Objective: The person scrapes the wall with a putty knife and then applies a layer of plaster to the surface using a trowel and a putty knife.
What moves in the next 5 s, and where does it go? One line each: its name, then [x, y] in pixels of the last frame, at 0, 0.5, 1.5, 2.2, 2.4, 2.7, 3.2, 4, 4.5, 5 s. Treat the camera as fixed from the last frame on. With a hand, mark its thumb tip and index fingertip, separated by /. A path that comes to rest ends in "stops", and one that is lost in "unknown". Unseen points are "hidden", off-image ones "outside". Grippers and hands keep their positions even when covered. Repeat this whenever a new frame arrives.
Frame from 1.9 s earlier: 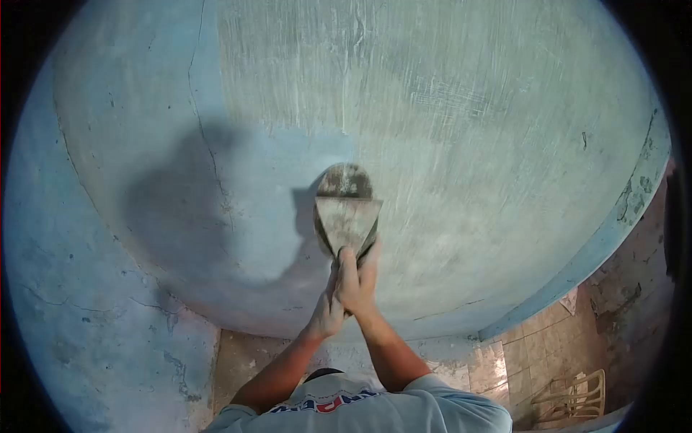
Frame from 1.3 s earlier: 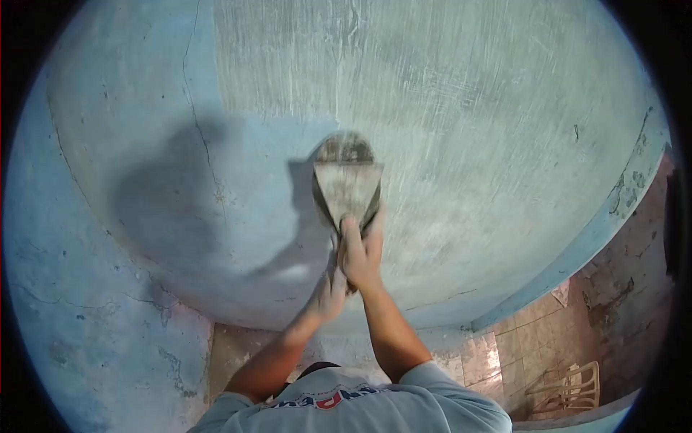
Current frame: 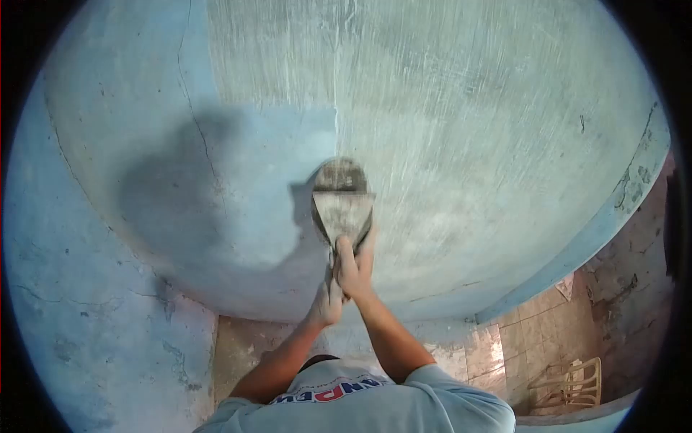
triangular metal putty knife: [344, 215] [345, 216] [334, 209] [332, 171] [328, 219] [332, 169] [334, 181] [337, 152] [339, 154] [347, 168]
rounded plastering trowel: [341, 182] [342, 183] [333, 174] [331, 133] [329, 185] [332, 131] [331, 145] [335, 112] [335, 115] [343, 128]
left hand: [340, 271]/[340, 245] [341, 264]/[341, 239] [332, 271]/[336, 247] [328, 251]/[330, 226] [326, 272]/[326, 241] [327, 246]/[332, 224] [330, 250]/[332, 226] [332, 234]/[338, 214] [335, 237]/[343, 220] [340, 243]/[348, 228]
right hand: [345, 230]/[368, 200] [344, 233]/[369, 200] [333, 227]/[357, 198] [330, 204]/[354, 174] [328, 231]/[352, 201] [330, 199]/[356, 168] [331, 209]/[356, 178] [334, 178]/[360, 148] [336, 188]/[362, 157] [344, 200]/[367, 169]

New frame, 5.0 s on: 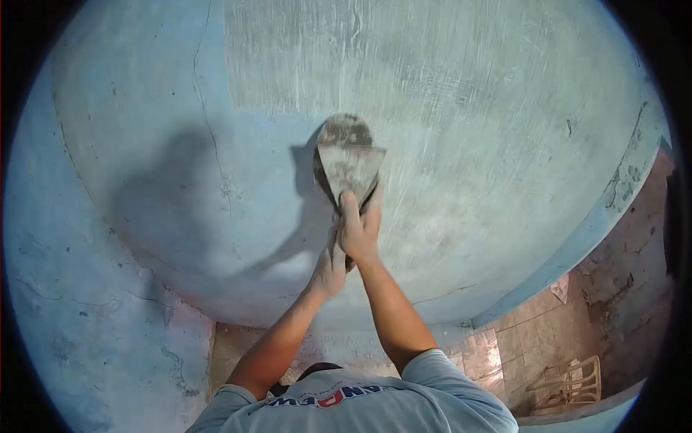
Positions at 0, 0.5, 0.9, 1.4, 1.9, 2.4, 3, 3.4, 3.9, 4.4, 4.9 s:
triangular metal putty knife: [350, 172] [348, 185] [341, 187] [333, 205] [329, 207] [328, 215] [325, 205] [324, 219] [323, 216] [330, 188] [330, 163]
rounded plastering trowel: [345, 136] [344, 152] [338, 154] [330, 172] [327, 176] [324, 185] [322, 174] [321, 190] [322, 186] [326, 156] [324, 130]
left hand: [342, 242]/[349, 229] [341, 249]/[341, 229] [335, 253]/[340, 236] [330, 266]/[335, 249] [327, 266]/[329, 243] [324, 272]/[329, 254] [321, 264]/[329, 248] [322, 272]/[325, 250] [322, 270]/[325, 247] [326, 252]/[337, 245] [324, 238]/[335, 225]
right hand: [347, 200]/[368, 173] [345, 209]/[365, 182] [338, 216]/[358, 190] [332, 225]/[352, 200] [329, 225]/[350, 199] [326, 225]/[348, 199] [323, 219]/[346, 192] [323, 232]/[343, 204] [322, 227]/[343, 201] [329, 210]/[349, 183] [328, 191]/[347, 164]

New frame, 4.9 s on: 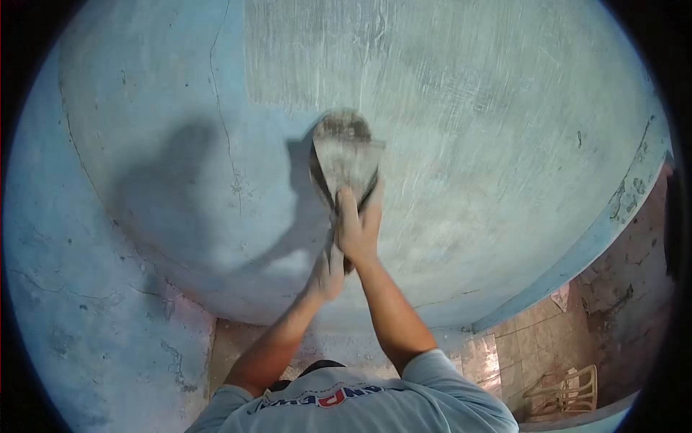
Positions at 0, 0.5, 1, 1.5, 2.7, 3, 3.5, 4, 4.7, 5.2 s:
triangular metal putty knife: [348, 166] [342, 155] [337, 159] [336, 151] [350, 212] [357, 157] [337, 160] [330, 174] [324, 206] [326, 194]
rounded plastering trowel: [342, 131] [336, 120] [332, 124] [333, 115] [345, 181] [351, 122] [330, 126] [327, 141] [324, 174] [326, 162]
left hand: [338, 240]/[348, 227] [337, 240]/[341, 223] [332, 241]/[339, 228] [330, 241]/[338, 230] [342, 266]/[348, 250] [342, 237]/[351, 227] [330, 241]/[339, 230] [322, 248]/[335, 238] [316, 263]/[330, 252] [319, 251]/[336, 243]
right hand: [346, 194]/[365, 167] [340, 187]/[361, 159] [334, 189]/[358, 162] [334, 185]/[355, 160] [350, 224]/[369, 200] [354, 189]/[371, 165] [335, 190]/[358, 163] [326, 201]/[347, 177] [323, 220]/[344, 195] [321, 214]/[344, 189]

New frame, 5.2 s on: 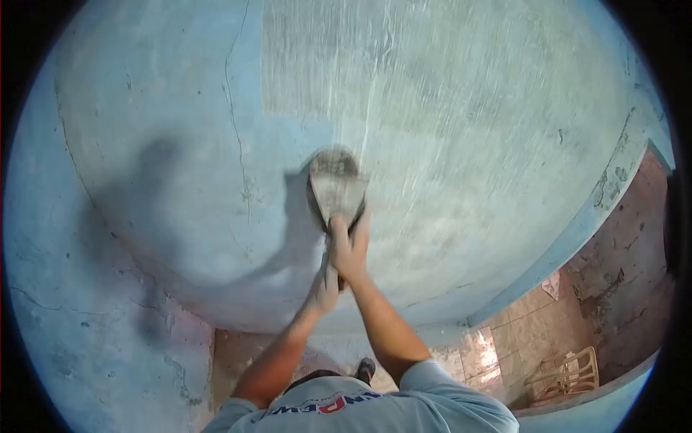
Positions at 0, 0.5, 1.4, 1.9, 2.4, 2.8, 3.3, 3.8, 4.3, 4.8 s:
triangular metal putty knife: [338, 197] [337, 193] [348, 180] [345, 166] [343, 154] [339, 157] [336, 154] [335, 149] [332, 146] [335, 157]
rounded plastering trowel: [334, 168] [332, 163] [342, 150] [341, 136] [338, 122] [335, 127] [333, 124] [331, 118] [327, 115] [331, 126]
left hand: [333, 251]/[346, 244] [335, 256]/[343, 240] [338, 249]/[348, 240] [335, 241]/[345, 230] [333, 234]/[342, 220] [330, 236]/[342, 224] [324, 236]/[337, 228] [324, 236]/[337, 230] [322, 235]/[331, 221] [324, 238]/[331, 222]
right hand: [336, 216]/[353, 192] [337, 217]/[352, 194] [346, 204]/[361, 183] [344, 194]/[359, 174] [342, 185]/[356, 165] [339, 188]/[351, 170] [333, 187]/[351, 167] [334, 181]/[349, 162] [330, 180]/[345, 160] [333, 185]/[350, 165]

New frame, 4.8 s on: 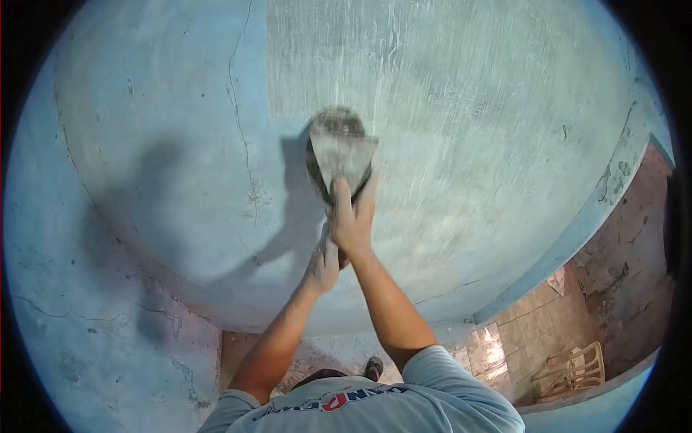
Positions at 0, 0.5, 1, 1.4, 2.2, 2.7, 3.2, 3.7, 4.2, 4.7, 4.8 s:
triangular metal putty knife: [343, 158] [340, 177] [338, 196] [337, 167] [330, 180] [334, 157] [335, 155] [335, 163] [336, 172] [334, 197] [328, 222]
rounded plastering trowel: [337, 127] [336, 147] [335, 165] [332, 133] [326, 148] [329, 125] [328, 123] [329, 131] [331, 141] [331, 167] [325, 194]
left hand: [333, 240]/[339, 223] [331, 251]/[340, 234] [332, 261]/[339, 244] [328, 247]/[338, 238] [324, 255]/[337, 237] [326, 240]/[334, 224] [326, 238]/[338, 226] [328, 244]/[338, 235] [328, 249]/[341, 247] [325, 267]/[335, 251] [324, 278]/[334, 258]
right hand: [342, 186]/[358, 166] [339, 205]/[358, 184] [339, 216]/[356, 192] [334, 194]/[351, 174] [329, 203]/[351, 180] [333, 185]/[349, 165] [332, 187]/[348, 165] [335, 192]/[351, 172] [333, 200]/[348, 181] [332, 218]/[346, 199] [329, 234]/[343, 214]

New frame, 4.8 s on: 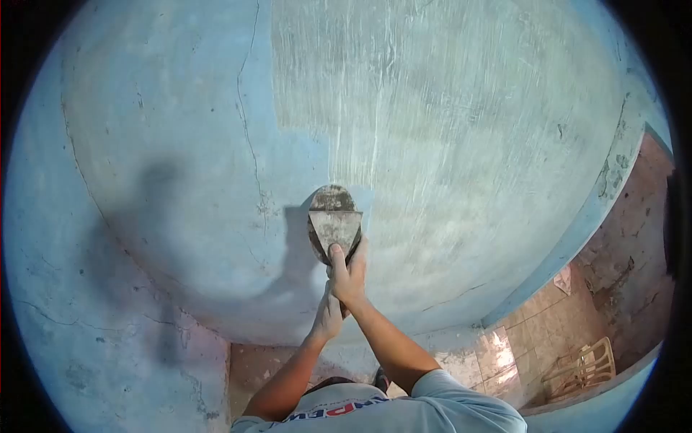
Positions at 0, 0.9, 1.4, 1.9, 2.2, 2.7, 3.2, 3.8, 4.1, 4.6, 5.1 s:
triangular metal putty knife: [335, 229] [332, 221] [335, 228] [333, 227] [334, 169] [330, 178] [326, 179] [321, 221] [322, 160] [325, 165] [326, 180]
rounded plastering trowel: [332, 204] [328, 195] [331, 202] [328, 201] [329, 140] [324, 149] [321, 151] [317, 195] [316, 130] [319, 136] [321, 151]
left hand: [334, 284]/[342, 265] [327, 276]/[339, 269] [330, 279]/[341, 265] [329, 279]/[340, 264] [328, 247]/[343, 235] [324, 258]/[336, 245] [324, 258]/[332, 240] [318, 278]/[327, 258] [316, 244]/[330, 239] [321, 246]/[333, 235] [320, 255]/[333, 249]
right hand: [337, 241]/[350, 222] [332, 230]/[347, 209] [335, 236]/[347, 218] [334, 238]/[347, 216] [334, 198]/[349, 178] [330, 207]/[348, 185] [326, 205]/[343, 184] [321, 233]/[338, 211] [321, 189]/[336, 170] [325, 192]/[340, 171] [325, 205]/[343, 185]

